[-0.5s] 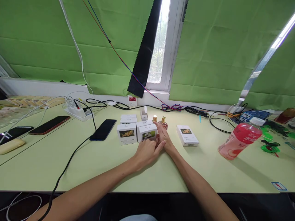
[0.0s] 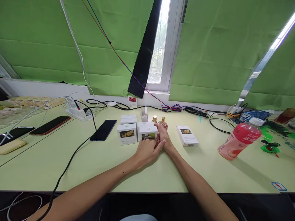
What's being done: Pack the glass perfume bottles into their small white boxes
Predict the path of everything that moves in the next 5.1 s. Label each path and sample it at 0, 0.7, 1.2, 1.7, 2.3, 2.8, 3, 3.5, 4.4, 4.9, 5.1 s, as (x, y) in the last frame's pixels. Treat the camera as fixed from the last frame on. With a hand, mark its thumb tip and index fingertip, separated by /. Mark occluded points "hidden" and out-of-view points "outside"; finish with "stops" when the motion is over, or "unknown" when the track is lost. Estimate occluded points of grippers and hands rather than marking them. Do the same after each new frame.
clear round perfume bottle with gold cap: (155, 121) (155, 121) (155, 121) (156, 125) (160, 129) (160, 129) (160, 129) (160, 130) (160, 130) hidden hidden
white box with yellow floral picture: (188, 136) (188, 136) (188, 136) (188, 136) (188, 136) (188, 136) (188, 136) (186, 135) (174, 127) (164, 132) (164, 134)
left hand: (164, 141)/(157, 151) (158, 134)/(154, 148) (157, 133)/(154, 146) (157, 134)/(155, 145) (159, 142)/(155, 149) (159, 145)/(157, 151) (160, 146)/(158, 151) (160, 146)/(160, 151) (164, 143)/(163, 139) (166, 145)/(158, 128) (163, 144)/(157, 127)
right hand: (159, 124)/(151, 125) (159, 127)/(155, 124) (156, 132)/(152, 126) (158, 134)/(154, 130) (165, 128)/(165, 126) (161, 132)/(161, 125) (164, 132)/(162, 125) (182, 128)/(186, 123) (171, 122)/(182, 112) (166, 129)/(173, 115) (172, 127)/(172, 116)

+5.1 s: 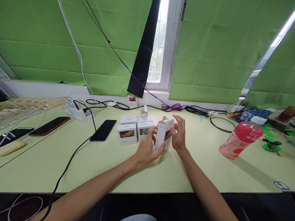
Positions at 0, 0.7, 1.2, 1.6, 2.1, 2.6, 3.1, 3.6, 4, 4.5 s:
clear round perfume bottle with gold cap: hidden hidden (161, 128) (161, 129) (161, 129) (162, 128) (169, 132) (178, 132) stops
white box with yellow floral picture: (164, 134) (162, 144) (161, 151) (156, 161) (157, 161) (159, 162) (163, 156) (167, 147) (170, 149) (170, 145)
left hand: (163, 144)/(158, 127) (158, 138)/(160, 133) (157, 138)/(161, 140) (160, 144)/(164, 147) (162, 144)/(164, 145) (157, 149)/(166, 149) (165, 143)/(166, 147) (170, 135)/(170, 138) (178, 154)/(178, 145) (174, 153)/(174, 141)
right hand: (172, 126)/(172, 115) (174, 121)/(169, 124) (164, 126)/(165, 124) (162, 128)/(164, 124) (162, 130)/(162, 125) (162, 132)/(164, 123) (170, 134)/(170, 124) (177, 134)/(178, 124) stops

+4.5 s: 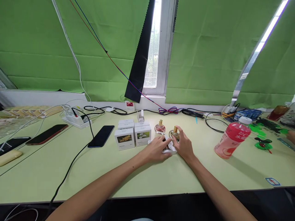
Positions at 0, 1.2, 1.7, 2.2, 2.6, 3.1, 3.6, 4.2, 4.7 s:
clear round perfume bottle with gold cap: (174, 134) (183, 131) (182, 132) (176, 134) (175, 136) (175, 137) stops
white box with yellow floral picture: (168, 148) (168, 140) stops
left hand: (172, 155)/(172, 143) (173, 147)/(171, 136) stops
right hand: (174, 136)/(176, 126) (185, 129)/(192, 124) (184, 129)/(192, 126) (178, 131)/(184, 127) (177, 131)/(182, 130) (177, 131)/(181, 131) (177, 133)/(181, 134) (176, 133)/(180, 135) (177, 135)/(179, 137)

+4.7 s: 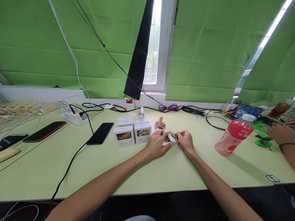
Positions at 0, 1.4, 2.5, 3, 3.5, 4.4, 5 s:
right hand: (177, 132)/(179, 134) (176, 134)/(177, 136) (173, 133)/(174, 139) (173, 130)/(173, 139) (172, 129)/(173, 140) (171, 130)/(175, 139) (179, 123)/(176, 131)

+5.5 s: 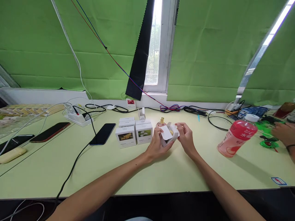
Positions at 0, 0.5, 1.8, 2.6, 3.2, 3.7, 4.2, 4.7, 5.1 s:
clear round perfume bottle with gold cap: (171, 132) (166, 134) stops
left hand: (172, 142)/(166, 131) (169, 139)/(161, 129) (164, 135)/(161, 126) (164, 135)/(162, 124) (165, 135)/(162, 122) (165, 136)/(165, 125) (166, 136)/(165, 126) stops
right hand: (178, 124)/(175, 127) (172, 127)/(169, 126) (172, 134)/(166, 125) (169, 132)/(164, 128) (168, 131)/(167, 129) (169, 132)/(170, 125) stops

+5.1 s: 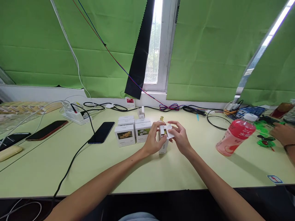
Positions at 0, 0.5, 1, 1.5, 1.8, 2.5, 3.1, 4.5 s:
left hand: (167, 135)/(166, 126) (166, 135)/(166, 125) (165, 134)/(163, 125) (160, 131)/(159, 125) (165, 135)/(161, 125) (163, 136)/(167, 124) (166, 136)/(165, 125) (167, 136)/(164, 126)

